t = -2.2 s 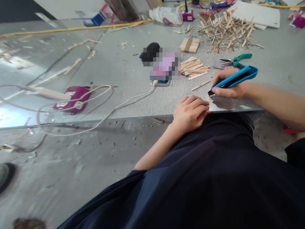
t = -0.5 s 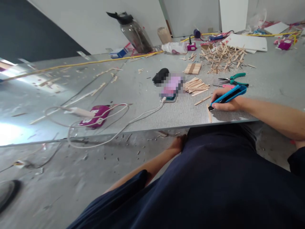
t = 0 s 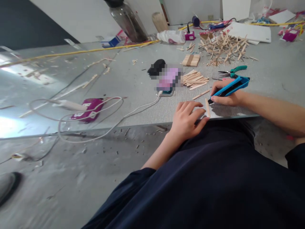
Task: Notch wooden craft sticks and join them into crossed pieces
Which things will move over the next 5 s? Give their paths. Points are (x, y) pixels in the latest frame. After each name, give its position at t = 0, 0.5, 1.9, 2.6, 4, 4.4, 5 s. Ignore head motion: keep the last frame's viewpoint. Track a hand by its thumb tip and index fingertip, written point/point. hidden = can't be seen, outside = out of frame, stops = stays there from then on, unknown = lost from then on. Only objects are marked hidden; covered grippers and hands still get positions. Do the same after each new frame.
blue utility knife: (229, 89) (229, 90) (232, 94) (232, 93) hidden (232, 93) (233, 94)
wooden craft stick: (208, 107) (209, 106) (211, 106) (210, 104) (211, 105) (211, 105) (214, 104)
left hand: (203, 118)/(202, 114) (211, 124)/(213, 110) (209, 117)/(214, 109) (210, 120)/(214, 109) (273, 73)/(253, 78) (227, 60)/(237, 57) (211, 86)/(215, 78)

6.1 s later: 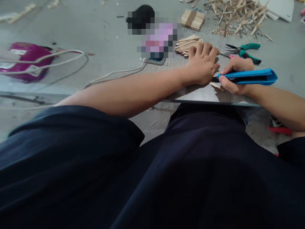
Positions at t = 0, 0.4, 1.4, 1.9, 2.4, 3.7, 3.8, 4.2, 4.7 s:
blue utility knife: (245, 77) (245, 77) hidden hidden (243, 79) (245, 95) stops
wooden craft stick: (214, 85) (215, 85) (214, 84) (214, 84) (214, 84) (211, 95) stops
left hand: (218, 65)/(224, 55) (218, 64)/(223, 55) outside/(284, 69) (293, 42)/(272, 71) unknown

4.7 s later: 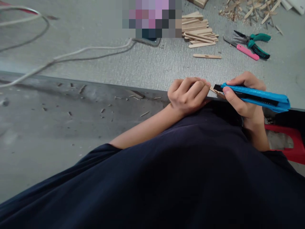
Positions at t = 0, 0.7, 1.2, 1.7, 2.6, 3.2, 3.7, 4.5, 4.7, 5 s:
blue utility knife: (253, 96) (252, 97) (251, 99) (251, 99) (269, 98) (253, 98) (251, 101) (256, 96) stops
right hand: (224, 89)/(226, 91) (224, 91)/(227, 91) (221, 93)/(225, 93) (222, 95)/(226, 93) (242, 86)/(245, 84) (224, 92)/(227, 91) (222, 93)/(226, 95) unknown

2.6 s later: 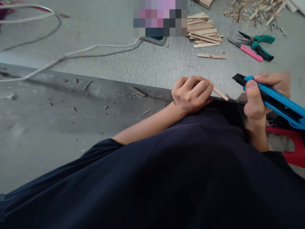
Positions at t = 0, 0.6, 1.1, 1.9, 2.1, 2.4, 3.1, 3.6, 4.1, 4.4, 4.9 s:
blue utility knife: (272, 98) (256, 98) (254, 101) (258, 97) (260, 96) (259, 96) (259, 95) (261, 87) (259, 100) (259, 99) (258, 96)
left hand: (214, 96)/(212, 88) (214, 97)/(211, 87) (212, 94)/(210, 87) (212, 93)/(211, 88) (212, 93)/(210, 89) (213, 94)/(210, 88) (214, 92)/(209, 88) (213, 95)/(209, 89) (211, 92)/(209, 88) (210, 91)/(208, 88) (208, 95)/(208, 88)
right hand: (245, 86)/(248, 84) (227, 91)/(230, 91) (225, 93)/(229, 95) unknown

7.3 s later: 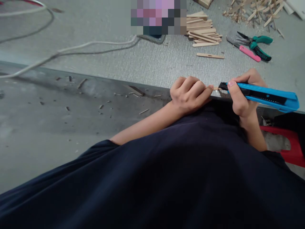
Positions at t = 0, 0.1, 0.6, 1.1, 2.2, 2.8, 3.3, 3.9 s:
blue utility knife: (259, 94) (258, 94) (257, 95) (253, 84) (248, 85) (255, 88) (253, 90) (252, 90)
wooden craft stick: (217, 89) (217, 88) (217, 89) (215, 89) (211, 83) (214, 88) stops
left hand: (207, 93)/(207, 88) (207, 92)/(207, 88) (207, 92)/(208, 88) (209, 90)/(209, 89) (209, 98)/(214, 94) (204, 94)/(215, 91) stops
right hand: (228, 81)/(231, 89) (228, 81)/(230, 89) (226, 82)/(229, 89) (216, 81)/(228, 86) (219, 76)/(222, 81) (225, 77)/(227, 84) (223, 79)/(227, 85) (223, 80)/(226, 85)

